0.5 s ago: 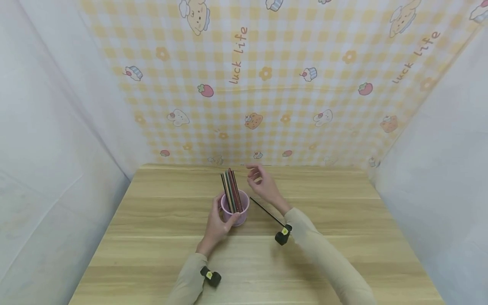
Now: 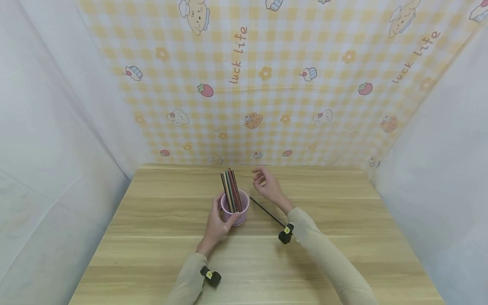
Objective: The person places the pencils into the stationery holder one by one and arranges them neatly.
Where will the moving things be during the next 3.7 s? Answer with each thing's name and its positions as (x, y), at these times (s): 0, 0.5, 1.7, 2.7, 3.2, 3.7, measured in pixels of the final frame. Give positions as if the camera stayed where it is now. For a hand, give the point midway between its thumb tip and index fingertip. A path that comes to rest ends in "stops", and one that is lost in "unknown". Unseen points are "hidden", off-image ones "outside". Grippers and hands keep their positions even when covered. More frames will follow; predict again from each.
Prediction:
black pencil: (268, 212) (268, 212) (272, 213) (267, 192) (263, 177) (253, 166)
right hand: (250, 178) (250, 188) (255, 205) (258, 173) (265, 158) (261, 149)

